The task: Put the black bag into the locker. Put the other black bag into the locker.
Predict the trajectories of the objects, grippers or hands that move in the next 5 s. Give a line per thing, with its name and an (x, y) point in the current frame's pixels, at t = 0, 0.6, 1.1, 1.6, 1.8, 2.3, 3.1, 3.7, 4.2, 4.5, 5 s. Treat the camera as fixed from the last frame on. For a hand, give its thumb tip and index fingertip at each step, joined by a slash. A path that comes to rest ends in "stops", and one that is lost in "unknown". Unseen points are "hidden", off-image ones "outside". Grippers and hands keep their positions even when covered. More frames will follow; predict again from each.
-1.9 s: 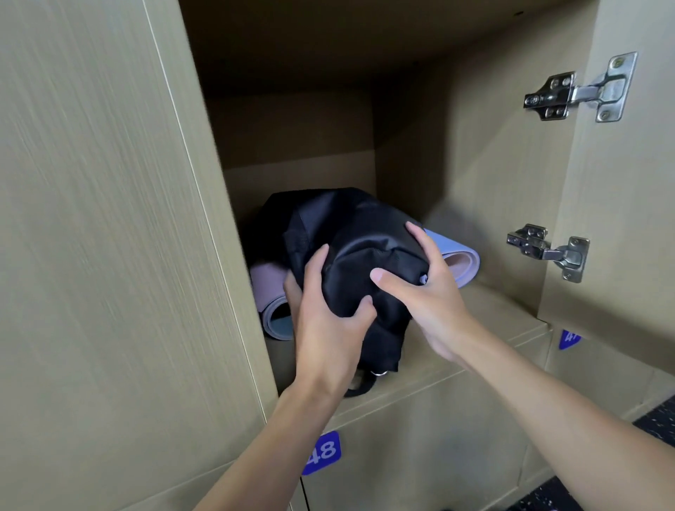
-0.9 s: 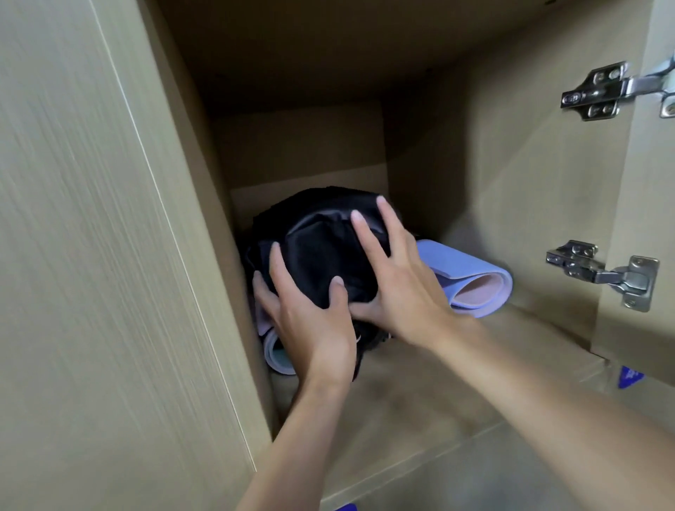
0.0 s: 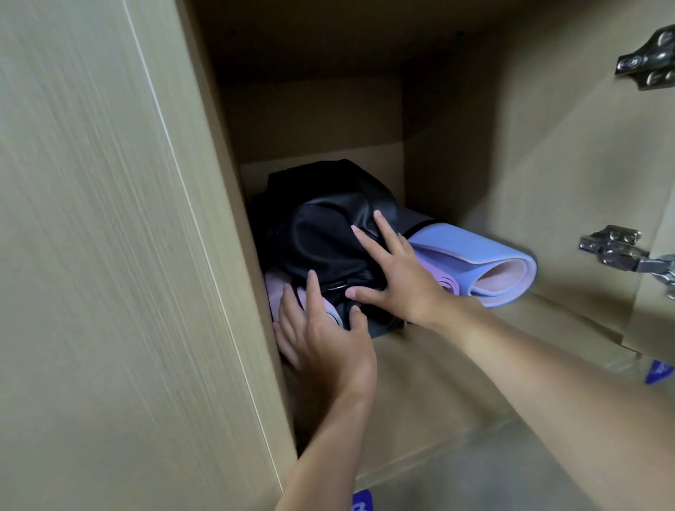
left hand: (356, 310)/(310, 273) (417, 389)/(392, 352) outside unknown
right hand: (345, 294)/(354, 224) (455, 388)/(450, 353) outside unknown

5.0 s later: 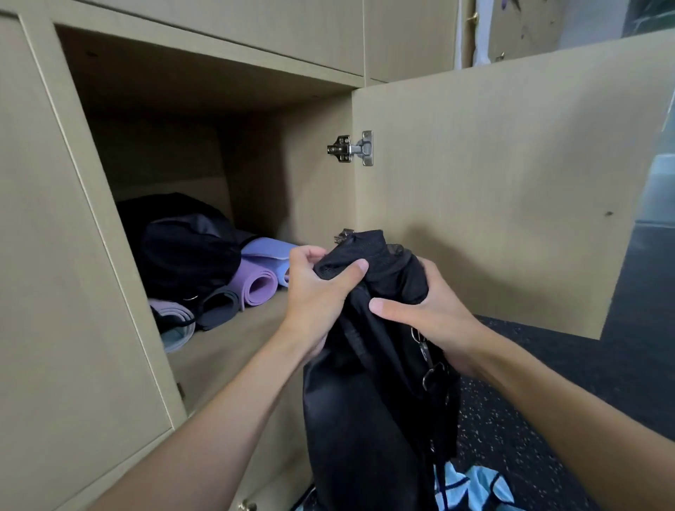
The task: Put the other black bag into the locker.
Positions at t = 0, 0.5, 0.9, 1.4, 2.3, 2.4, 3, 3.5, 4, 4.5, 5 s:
black duffel bag with shoulder strap: (380, 374) (343, 298) (317, 277) (313, 269) (306, 279) (306, 279) (308, 281) (306, 276) (282, 237) (278, 238) (269, 233)
left hand: (372, 261)/(332, 254) (334, 263)/(304, 239) (306, 243)/(281, 221) (302, 238)/(272, 209) (299, 262)/(279, 242) (294, 255)/(281, 237) (315, 269)/(290, 241) (307, 268)/(282, 239) (280, 232)/(276, 229) (287, 252)/(266, 232) (277, 251)/(263, 228)
right hand: (375, 311)/(385, 270) (321, 232)/(339, 208) (287, 230)/(289, 214) (295, 220)/(306, 201) (325, 312)/(331, 261) (323, 316)/(325, 263) (315, 360)/(312, 285) (313, 351)/(296, 287) (286, 263)/(281, 225) (303, 296)/(306, 248) (290, 260)/(299, 219)

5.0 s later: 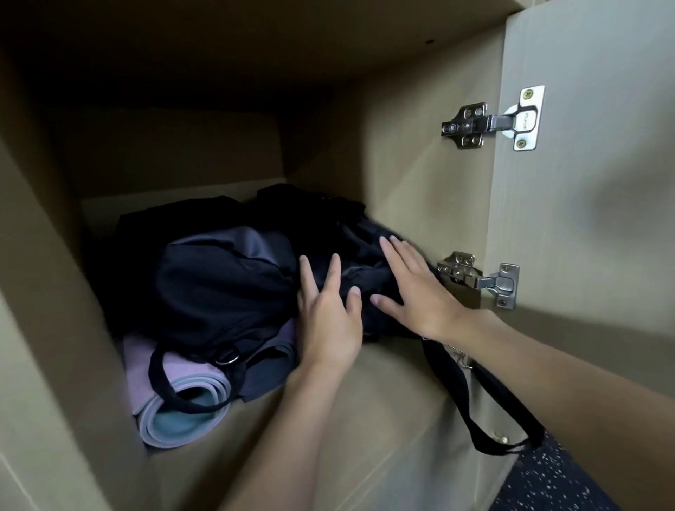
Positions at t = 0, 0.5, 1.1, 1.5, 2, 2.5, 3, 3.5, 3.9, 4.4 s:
left hand: (356, 285)/(336, 249) (408, 319)/(397, 251) (422, 348)/(417, 295) (396, 333)/(396, 287) (395, 318)/(387, 271) (394, 320)/(388, 274) (400, 321)/(389, 277) (389, 330)/(388, 272) (386, 334)/(388, 275) (403, 345)/(405, 292)
right hand: (371, 295)/(387, 235) (446, 382)/(484, 339) (459, 317)/(446, 316) (411, 347)/(419, 328) (409, 290)/(413, 291) (431, 341)/(432, 307) (420, 343)/(416, 341) (401, 338)/(415, 322) (424, 334)/(428, 339) (407, 373)/(434, 318)

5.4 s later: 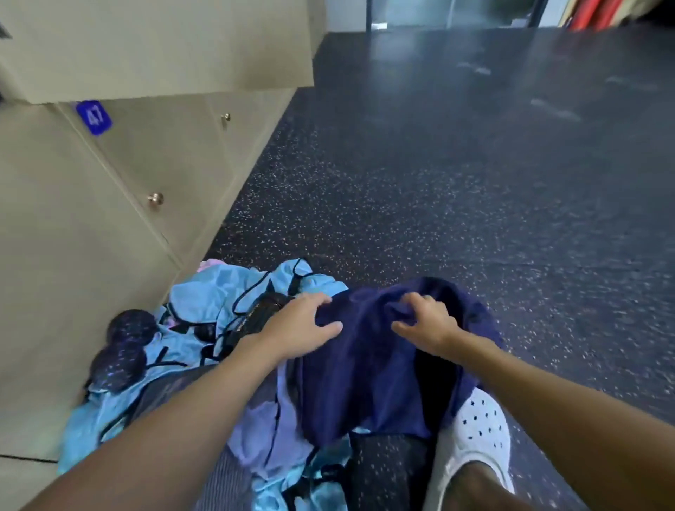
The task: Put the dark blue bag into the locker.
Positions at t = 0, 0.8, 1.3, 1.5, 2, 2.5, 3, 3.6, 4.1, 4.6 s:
dark blue duffel bag: (385, 358) (390, 314) (246, 312) (245, 380) (243, 362) (258, 362) (260, 375) (253, 423) (249, 440) (259, 434)
left hand: (340, 324)/(330, 298) (335, 276)/(339, 272) (159, 291)/(169, 273) (166, 396)/(169, 394) (185, 323)/(177, 329) (212, 313)/(207, 298) (221, 338)/(201, 318) (216, 427)/(207, 365) (211, 465)/(200, 395) (226, 428)/(226, 339)
right hand: (391, 324)/(404, 300) (465, 276)/(465, 256) (369, 290)/(359, 266) (355, 370)/(345, 347) (320, 306)/(334, 322) (296, 316)/(317, 300) (305, 339)/(313, 329) (307, 415)/(303, 381) (290, 440)/(300, 345) (279, 423)/(292, 360)

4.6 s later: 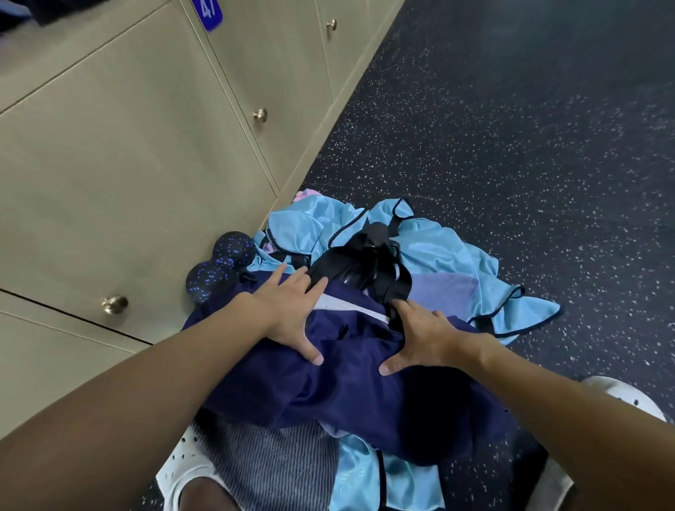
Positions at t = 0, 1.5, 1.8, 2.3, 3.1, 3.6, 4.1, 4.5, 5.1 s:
dark blue duffel bag: (353, 374) (266, 68) (240, 16) outside outside outside outside outside outside
left hand: (322, 361)/(324, 272) outside outside unknown
right hand: (376, 369)/(390, 306) outside outside unknown

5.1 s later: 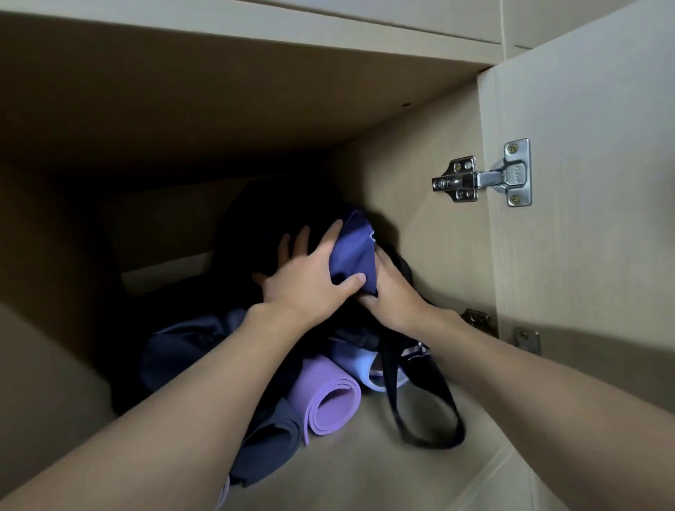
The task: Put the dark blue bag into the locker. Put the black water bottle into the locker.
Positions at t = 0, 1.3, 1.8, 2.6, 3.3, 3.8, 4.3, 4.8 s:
black duffel bag with shoulder strap: (369, 321) (399, 345) (409, 345) (390, 349) stops
dark blue duffel bag: (322, 253) (339, 290) (331, 284) (338, 286) stops
black water bottle: hidden hidden hidden outside outside outside outside (486, 480)
left hand: (364, 274)/(338, 214) (367, 302)/(348, 259) (372, 333)/(339, 261) outside/(411, 436) outside outside outside outside
right hand: (352, 291)/(353, 244) (397, 396)/(413, 332) (396, 435)/(408, 420) outside/(490, 505) outside outside outside outside/(544, 428)

